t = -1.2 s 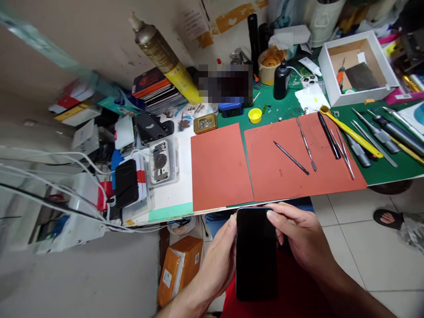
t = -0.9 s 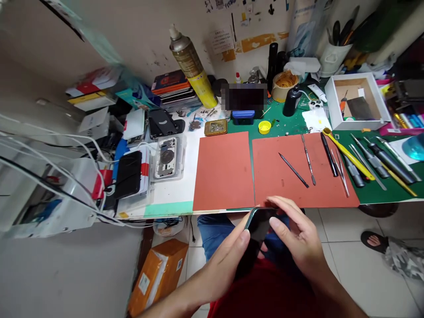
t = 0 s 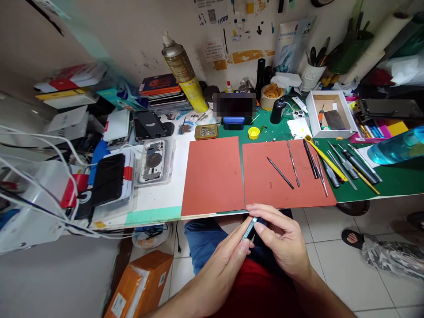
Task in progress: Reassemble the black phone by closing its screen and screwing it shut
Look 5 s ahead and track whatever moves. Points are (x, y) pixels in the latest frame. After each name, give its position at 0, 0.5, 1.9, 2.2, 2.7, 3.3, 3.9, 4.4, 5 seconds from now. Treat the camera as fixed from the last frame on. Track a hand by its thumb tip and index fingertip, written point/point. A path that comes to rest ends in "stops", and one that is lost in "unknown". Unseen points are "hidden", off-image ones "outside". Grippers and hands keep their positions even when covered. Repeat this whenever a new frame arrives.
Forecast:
black phone with blue frame: (248, 233) (249, 233) (250, 231) (250, 231) (250, 229) (246, 231) (246, 229) (241, 239) (228, 210)
left hand: (247, 242)/(250, 218) (245, 242)/(253, 220) (249, 240)/(255, 218) (248, 243)/(251, 221) (244, 237)/(250, 215) (241, 239)/(253, 216) (242, 235)/(253, 215) (238, 216)/(250, 208) (225, 191)/(220, 174)
right hand: (253, 224)/(247, 216) (252, 227)/(246, 221) (257, 220)/(250, 221) (256, 216)/(249, 218) (260, 215)/(251, 212) (256, 220)/(248, 221) (255, 219)/(248, 219) (262, 209)/(257, 194) (235, 251)/(234, 236)

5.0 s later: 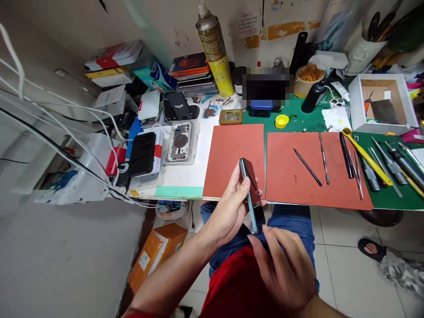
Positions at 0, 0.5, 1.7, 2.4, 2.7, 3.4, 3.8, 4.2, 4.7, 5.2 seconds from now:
black phone with blue frame: (252, 196) (250, 194) (237, 188) (241, 188) (259, 218) (257, 181) (246, 180) (245, 180) (247, 179) (262, 172)
left hand: (251, 176)/(243, 160) (249, 173)/(239, 158) (219, 173)/(244, 166) (221, 172)/(251, 167) (260, 207)/(277, 204) (246, 174)/(246, 175) (248, 175)/(250, 179) (247, 174)/(250, 179) (244, 174)/(251, 178) (255, 179)/(248, 159)
right hand: (255, 236)/(260, 222) (257, 228)/(260, 214) (247, 221)/(247, 227) (261, 216)/(251, 235) (273, 215)/(283, 180) (275, 186)/(270, 177) (263, 180)/(252, 180) (262, 180)/(252, 181) (265, 181)/(256, 182) (279, 170)/(273, 168)

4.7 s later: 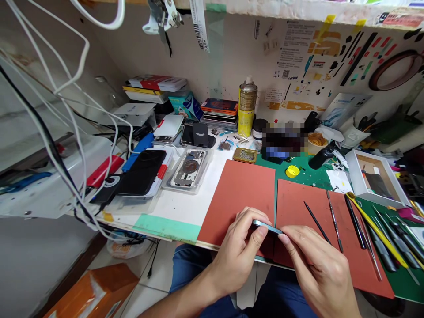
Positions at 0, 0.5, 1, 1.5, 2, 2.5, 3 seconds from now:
black phone with blue frame: (266, 231) (282, 226) (282, 226) (292, 223) (291, 223) (286, 213) (293, 227)
left hand: (265, 224)/(269, 230) (275, 232)/(266, 205) (282, 229)/(272, 203) (290, 238)/(288, 206) (283, 210)/(283, 198) (283, 217)/(266, 182) (301, 227)/(286, 198)
right hand: (287, 238)/(278, 239) (302, 227)/(293, 223) (300, 226)/(289, 219) (311, 224)/(307, 210) (305, 216)/(301, 200) (306, 217)/(300, 209) (318, 251)/(321, 232)

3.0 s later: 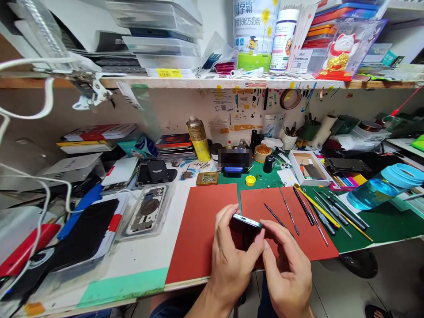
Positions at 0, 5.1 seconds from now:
black phone with blue frame: (246, 230) (232, 219)
thin gray metal pry card: (313, 171) (302, 178)
left hand: (255, 227)/(235, 207) (242, 217)/(220, 194)
right hand: (267, 242)/(262, 225) (303, 179)/(303, 172)

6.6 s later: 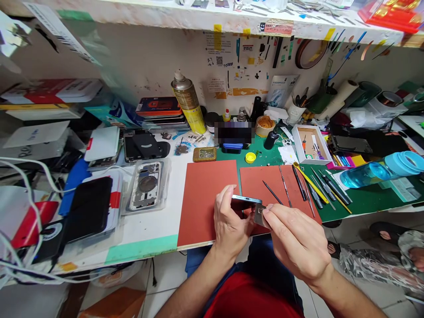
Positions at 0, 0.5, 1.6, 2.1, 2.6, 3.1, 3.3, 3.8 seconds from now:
black phone with blue frame: (245, 206) (249, 204) (229, 210) (229, 211) (228, 212) (228, 211) (224, 209) (219, 204)
thin gray metal pry card: (260, 216) (259, 214) (246, 202) (245, 199) (245, 198) (253, 194) (262, 187) (245, 210)
left hand: (256, 205)/(231, 187) (255, 204)/(238, 188) (233, 194)/(220, 181) (228, 192)/(221, 183) (227, 192)/(220, 184) (226, 189)/(218, 184) (220, 185)/(214, 182) (215, 181)/(207, 180)
right hand: (277, 223)/(264, 215) (276, 224)/(260, 213) (245, 212)/(235, 208) (243, 208)/(237, 212) (241, 205)/(238, 214) (252, 195)/(245, 194) (260, 191)/(255, 184) (248, 213)/(239, 218)

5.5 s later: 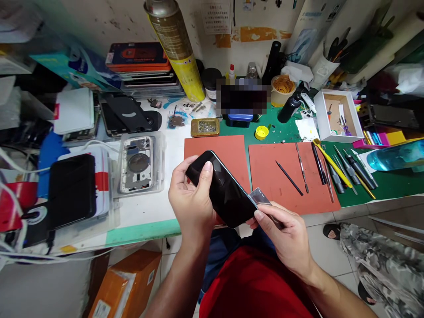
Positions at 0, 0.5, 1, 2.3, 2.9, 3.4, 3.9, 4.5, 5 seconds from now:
left hand: (209, 162)/(198, 160) (204, 165)/(195, 159) (202, 164)/(195, 160) (201, 164)/(200, 162) (204, 162)/(199, 160) (186, 162)/(204, 148) (191, 163)/(204, 151) (187, 162)/(203, 146) (188, 163)/(201, 139)
right hand: (255, 211)/(247, 217) (258, 219)/(247, 217) (257, 219)/(247, 219) (257, 222)/(247, 220) (258, 215)/(251, 215) (261, 201)/(258, 214) (260, 204)/(254, 215) (258, 209)/(252, 221) (260, 215)/(252, 221)

